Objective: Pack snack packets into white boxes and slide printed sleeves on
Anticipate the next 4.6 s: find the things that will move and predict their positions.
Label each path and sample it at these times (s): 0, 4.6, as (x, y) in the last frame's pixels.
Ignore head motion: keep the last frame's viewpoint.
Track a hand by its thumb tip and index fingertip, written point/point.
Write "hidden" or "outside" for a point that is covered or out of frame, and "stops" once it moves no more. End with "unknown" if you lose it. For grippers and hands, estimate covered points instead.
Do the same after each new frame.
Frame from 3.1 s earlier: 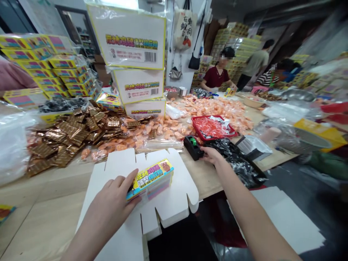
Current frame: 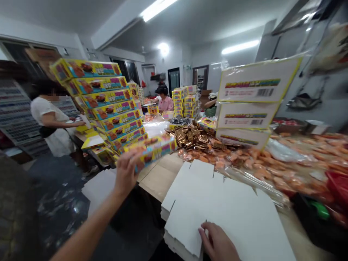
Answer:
yellow and blue printed snack box: (152, 151) (144, 173)
folding printed box with white interior: (226, 210) (254, 223)
left hand: (136, 163)/(138, 154) (221, 193)/(217, 187)
right hand: (202, 232)/(201, 233) (271, 247)/(259, 219)

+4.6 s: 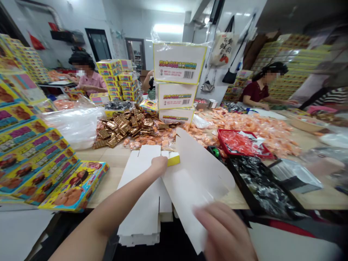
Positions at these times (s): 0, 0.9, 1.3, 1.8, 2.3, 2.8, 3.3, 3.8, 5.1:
folding printed box with white interior: (190, 181) (191, 175) (180, 185) (184, 176) (178, 175) (180, 177) (158, 176) (158, 175) (159, 173)
clear packet with wooden skewer: hidden hidden hidden hidden hidden hidden hidden (189, 147) (178, 176)
left hand: (168, 167)/(166, 163) (156, 193)/(168, 184) (158, 194)/(162, 192) (159, 212)/(168, 201) (165, 195)/(167, 194) (164, 207)/(161, 205) (147, 204)/(159, 203) (159, 202)/(169, 193) (166, 196)/(168, 195)
right hand: (200, 195)/(193, 178) (182, 182)/(179, 171) (203, 240)/(196, 231) (199, 186)/(192, 190) (184, 219)/(184, 226) (177, 204)/(174, 203) unknown

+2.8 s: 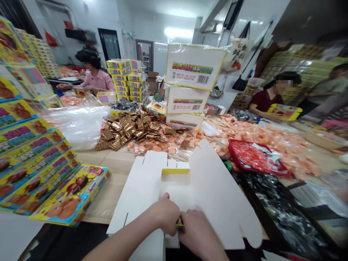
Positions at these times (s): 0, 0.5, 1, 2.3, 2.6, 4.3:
folding printed box with white interior: (190, 194) (164, 190) (164, 188) (167, 187) (168, 188) (175, 188)
clear packet with wooden skewer: hidden hidden (199, 158) (192, 199) stops
left hand: (171, 231)/(168, 229) (152, 225)/(165, 224) (164, 222)/(176, 211) (174, 217)/(175, 215) (175, 217)/(173, 218) (168, 208)/(171, 205)

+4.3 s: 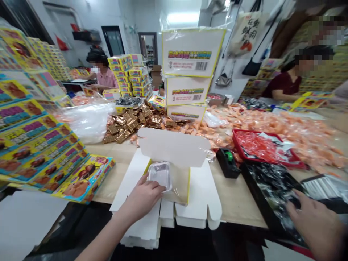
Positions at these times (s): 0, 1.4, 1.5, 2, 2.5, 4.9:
folding printed box with white interior: (170, 174) (163, 177) (163, 178) (162, 178) (162, 179) (173, 174)
small red sauce packet: hidden hidden hidden (265, 148) (257, 150) (170, 196)
left hand: (161, 191)/(166, 189) (147, 171)/(148, 166) unknown

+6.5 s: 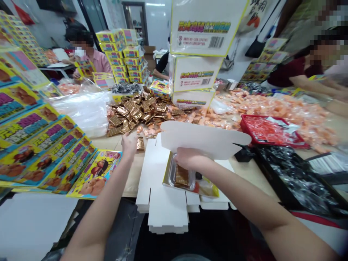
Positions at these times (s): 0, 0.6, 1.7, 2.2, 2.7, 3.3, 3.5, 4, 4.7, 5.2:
folding printed box with white interior: (193, 168) (193, 168) (193, 168) (193, 168) (193, 168) (194, 167) (193, 167) (192, 165) (189, 188) (196, 164)
small foil tray: (182, 174) (181, 172) (177, 168) (177, 168) (177, 168) (177, 168) (177, 168) (177, 168) hidden hidden
gold snack packet: (182, 176) (179, 171) (175, 172) (175, 172) (175, 172) (175, 172) (175, 172) (175, 172) hidden hidden
wrapped orange drumstick candy: hidden hidden (206, 111) (205, 109) (259, 146) hidden hidden hidden hidden hidden
wrapped orange drumstick candy: hidden hidden hidden (189, 126) (160, 122) (194, 171) (207, 183) (205, 180) hidden hidden
left hand: (138, 136)/(134, 132) (167, 169)/(170, 168) (181, 124)/(183, 127) (192, 124)/(190, 122) (164, 125)/(159, 118) (198, 179)/(197, 164) (209, 183)/(209, 172) (167, 145)/(164, 140) (163, 190)/(170, 170) (184, 163)/(178, 149)
right hand: (180, 161)/(181, 162) (187, 160)/(183, 152) (206, 116)/(205, 115) (202, 112)/(200, 109) (260, 145)/(256, 138) (218, 171)/(214, 163) (228, 180)/(222, 173) (232, 154)/(231, 149) (213, 203)/(216, 183) (233, 146)/(223, 144)

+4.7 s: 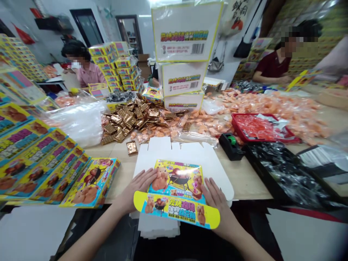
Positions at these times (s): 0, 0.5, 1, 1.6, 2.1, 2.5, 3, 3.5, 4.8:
folding printed box with white interior: (177, 190) (183, 165) (183, 163) (186, 165) (186, 163) (185, 161) (187, 168) (185, 164) (188, 165)
left hand: (152, 193)/(158, 174) (170, 165)/(166, 152) (170, 167)/(166, 155) (159, 158)/(154, 140) (156, 153)/(160, 143) (162, 153)/(161, 140) (181, 181)/(180, 163) (187, 167)/(206, 156) (195, 168)/(201, 167)
right hand: (201, 203)/(202, 183) (215, 146)/(207, 145) (208, 142)/(209, 147) (206, 166)/(209, 151) (204, 167)/(208, 151) (203, 166)/(207, 151) (209, 154)/(207, 147) unknown

